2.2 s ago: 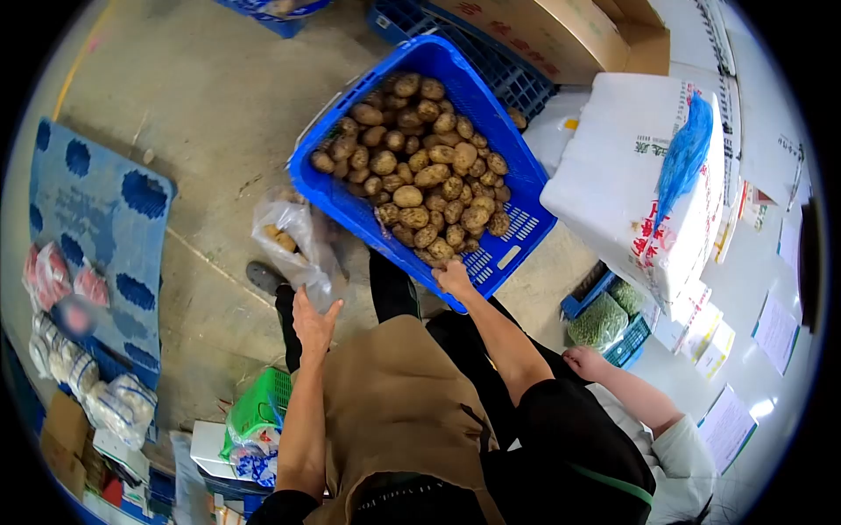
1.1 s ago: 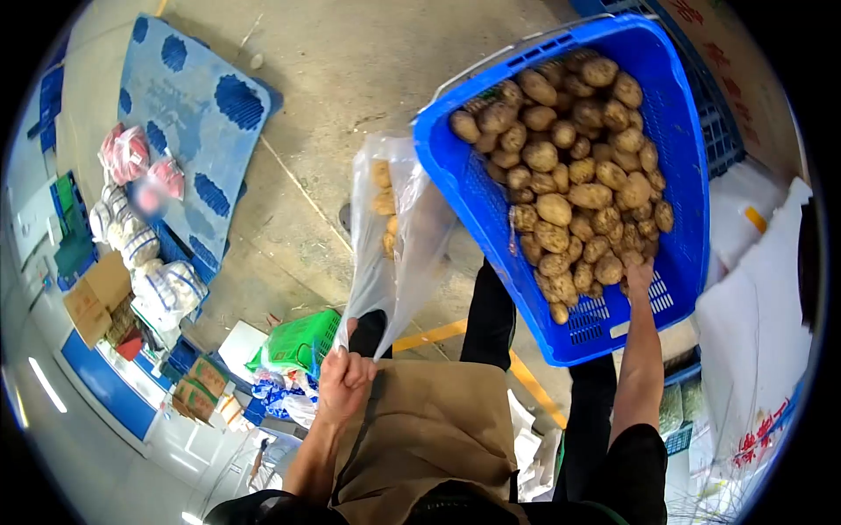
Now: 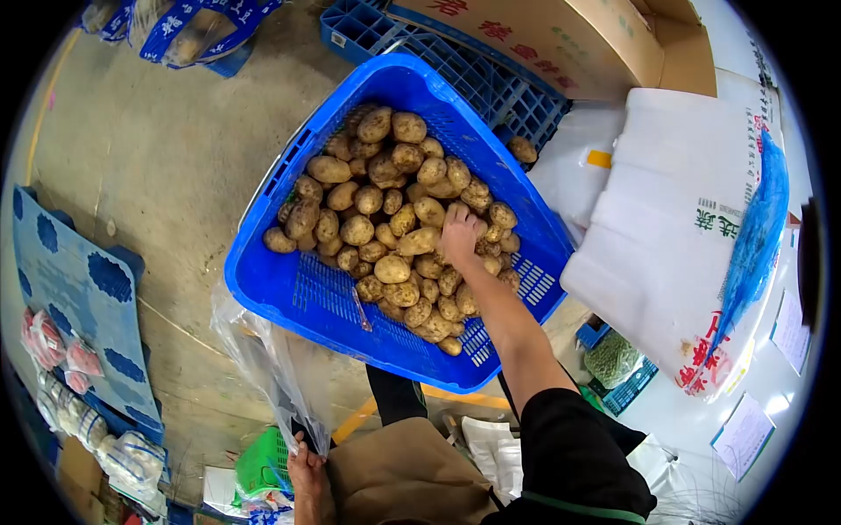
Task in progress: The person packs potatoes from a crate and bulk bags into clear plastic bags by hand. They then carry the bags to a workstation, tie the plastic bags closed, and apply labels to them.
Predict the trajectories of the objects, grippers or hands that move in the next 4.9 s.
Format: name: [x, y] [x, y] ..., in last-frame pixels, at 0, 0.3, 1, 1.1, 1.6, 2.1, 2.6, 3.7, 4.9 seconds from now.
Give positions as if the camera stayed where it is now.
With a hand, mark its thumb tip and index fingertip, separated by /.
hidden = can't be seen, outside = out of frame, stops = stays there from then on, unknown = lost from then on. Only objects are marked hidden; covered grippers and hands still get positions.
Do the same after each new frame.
large oblong potato: hidden hidden hidden hidden [411, 249] [268, 368] hidden hidden hidden
left hand: [302, 443]/[302, 434] [311, 434]/[310, 425] [316, 425]/[313, 415] [314, 426]/[312, 416] [279, 438]/[278, 422] [278, 446]/[290, 452] [279, 441]/[284, 437] [289, 440]/[296, 442] [301, 430]/[307, 432]
right hand: [444, 235]/[454, 212] [442, 226]/[451, 193] [449, 187]/[453, 166] [446, 192]/[446, 165] [404, 270]/[424, 225] [346, 272]/[343, 258] [379, 191]/[381, 156] [436, 206]/[465, 200] [439, 251]/[449, 227]

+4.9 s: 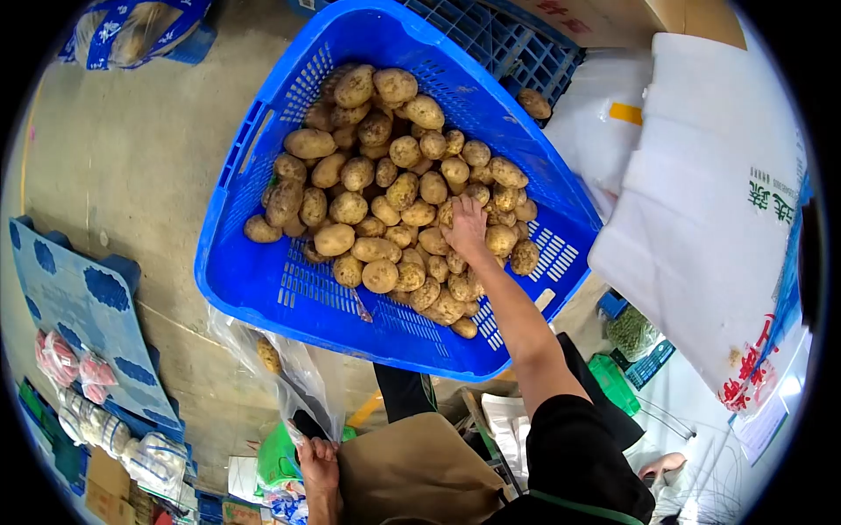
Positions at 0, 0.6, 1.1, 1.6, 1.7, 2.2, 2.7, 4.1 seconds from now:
clear plastic bag: [279, 367] [253, 355] [250, 360] [241, 352] [241, 350] [250, 348] [261, 343] [240, 344]
brown potato: [455, 211] [364, 303] [259, 372] hidden hidden hidden hidden hidden
brown potato: hidden [282, 268] [300, 253] [286, 221] [286, 304] [267, 360] [267, 360] hidden
left hand: [301, 437]/[308, 439] [278, 450]/[270, 432] [279, 451]/[282, 446] [274, 445]/[279, 442] [272, 445]/[282, 446] [278, 442]/[281, 432] [301, 434]/[296, 426] [282, 433]/[281, 422]
right hand: [445, 226]/[455, 199] [333, 346]/[345, 293] [295, 243]/[291, 212] [254, 259]/[265, 211] [255, 347]/[250, 290] [351, 115]/[336, 78] [395, 202]/[375, 173] [290, 390]/[271, 336]

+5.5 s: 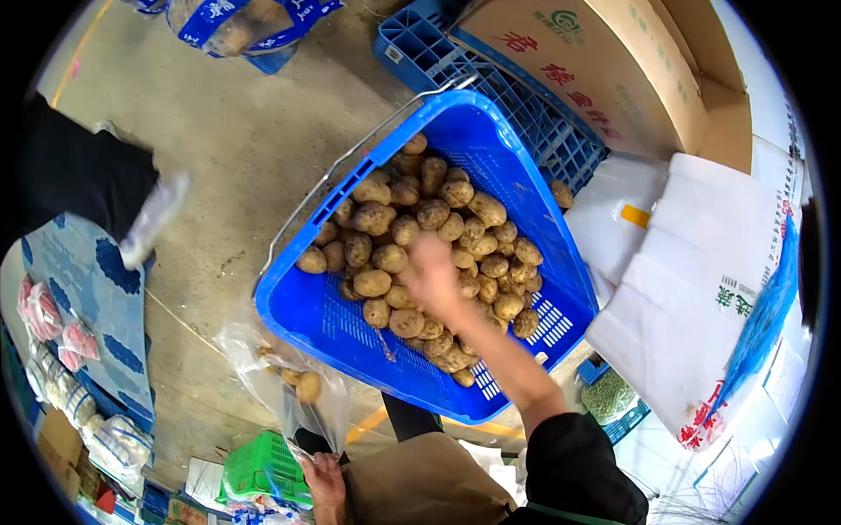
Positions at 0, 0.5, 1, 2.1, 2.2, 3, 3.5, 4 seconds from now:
brown potato: [488, 209] [485, 218] [396, 367] hidden hidden hidden hidden hidden
brown potato: hidden hidden hidden [358, 387] [331, 414] [312, 393] hidden hidden
large oblong potato: hidden hidden hidden hidden hidden hidden [364, 292] [362, 418]
left hand: [301, 457]/[310, 454] [310, 456]/[320, 463] [312, 460]/[319, 458] [312, 464]/[332, 470] [311, 465]/[330, 471] [318, 460]/[331, 460] [310, 462]/[332, 476] [319, 466]/[333, 470]
right hand: [411, 268]/[406, 248] [478, 235]/[491, 209] [395, 381]/[397, 342] [343, 420]/[329, 385] [339, 406]/[331, 373] [339, 269]/[331, 252] [380, 309]/[365, 274] [375, 440]/[374, 404]

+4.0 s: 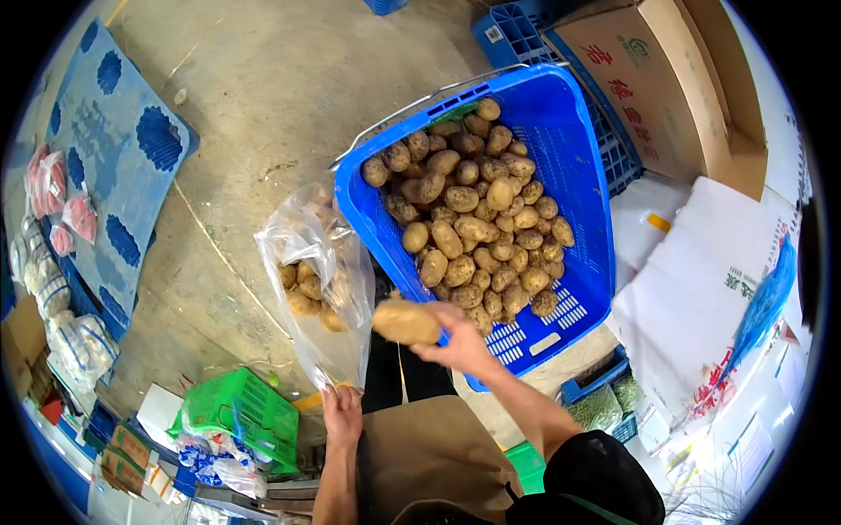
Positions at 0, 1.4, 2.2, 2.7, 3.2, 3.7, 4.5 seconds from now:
clear plastic bag: [318, 286] [328, 293] [342, 292] [338, 286] stops
large oval potato: hidden hidden [491, 263] [491, 263] [462, 265] [413, 333] hidden
left hand: [325, 386]/[338, 395] [329, 390]/[330, 370] [349, 384]/[347, 367] [353, 377]/[350, 361] [354, 378]/[351, 359] [342, 386]/[340, 366] [331, 392]/[331, 371]
right hand: [415, 349]/[423, 309] [453, 294]/[458, 271] [498, 293]/[516, 268] [512, 275]/[525, 273] [455, 282]/[468, 249] [427, 359]/[432, 322] [460, 276]/[465, 258]

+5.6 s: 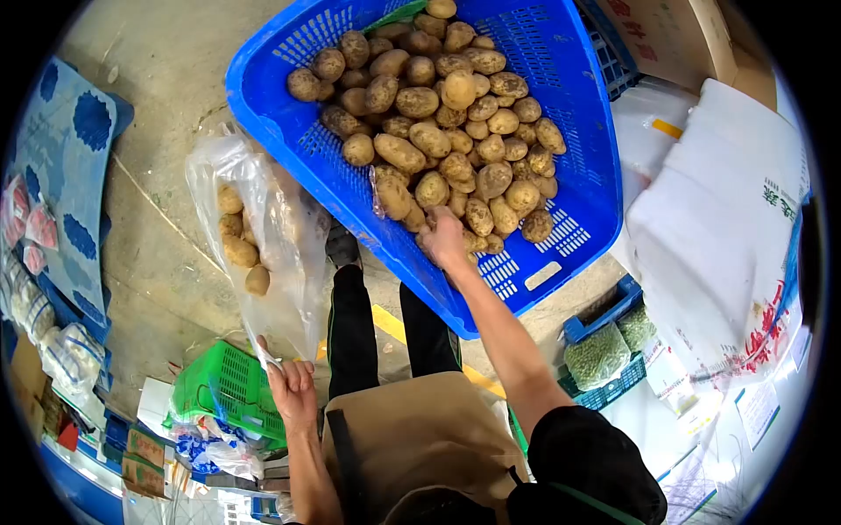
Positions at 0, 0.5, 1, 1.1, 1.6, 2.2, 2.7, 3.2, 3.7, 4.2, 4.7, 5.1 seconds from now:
clear plastic bag: [259, 236] [267, 232] [272, 228] [273, 223] [268, 232] [262, 236] [262, 234] [269, 233] [271, 236] [275, 236] [282, 250] [286, 246]
large oblong potato: [392, 194] [392, 194] [392, 194] [392, 194] [362, 139] [353, 83] stops
smooth oval potato: hidden hidden hidden hidden [396, 144] [276, 283] [268, 276] hidden hidden hidden hidden hidden
oblong potato: hidden hidden hidden hidden hidden [451, 242] [437, 229] [351, 296] hidden hidden hidden hidden
brown potato: hidden hidden hidden hidden hidden [470, 272] [470, 272] [470, 272] [470, 272] [483, 270] [406, 299] hidden
left hand: [267, 363]/[264, 336] [288, 352]/[283, 327] [294, 344]/[293, 319] [295, 344]/[294, 318] [290, 343]/[291, 317] [266, 359]/[263, 330] [267, 359]/[263, 332] [262, 380]/[260, 346] [271, 367]/[270, 338] [282, 361]/[276, 334] [278, 364]/[273, 335] [279, 359]/[279, 333]
right hand: [425, 224]/[428, 209] [403, 214]/[419, 210] [400, 217]/[420, 204] [400, 214]/[424, 202] [373, 131]/[385, 126] [351, 299]/[350, 277] [440, 261]/[423, 244] [367, 332]/[365, 306] [463, 260]/[478, 253] [445, 260]/[462, 255] [364, 328]/[385, 284] [515, 229]/[530, 218]

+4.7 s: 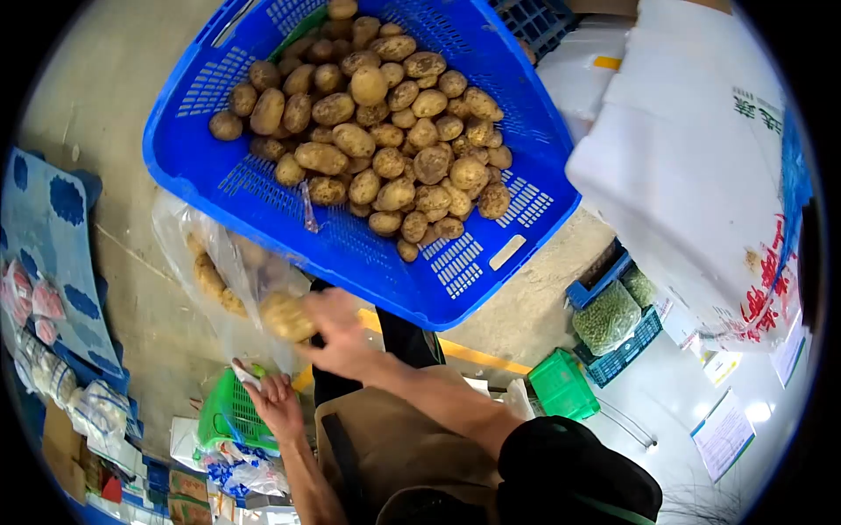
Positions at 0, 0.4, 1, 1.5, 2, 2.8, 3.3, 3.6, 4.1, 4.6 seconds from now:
clear plastic bag: [230, 282] [234, 278] [212, 266] [198, 296] [198, 312] [224, 302] [231, 286] [230, 282] [216, 270] [228, 273]
round dirt-speckled potato: [493, 201] [493, 201] [455, 226] [204, 342] hidden hidden hidden hidden hidden hidden
oblong yellow potato: hidden hidden hidden hidden [268, 370] [268, 370] [253, 349] [245, 337] [224, 313] hidden
brown potato: hidden hidden hidden hidden hidden hidden hidden hidden [429, 202] [463, 180]
left hand: [243, 383]/[237, 359] [245, 379]/[244, 356] [251, 380]/[247, 355] [213, 401]/[214, 369] [252, 393]/[258, 383] [287, 356]/[284, 354] [250, 285]/[240, 291] [241, 328]/[229, 337] [246, 334]/[208, 325] [273, 376]/[273, 372]
right hand: [296, 342]/[302, 300] [463, 211]/[476, 195] [445, 237]/[460, 201] [266, 358]/[231, 339] [253, 355]/[248, 347] [294, 360]/[289, 361] [306, 350]/[290, 353] [303, 352]/[294, 352] [292, 376]/[286, 373] [454, 179]/[458, 168]

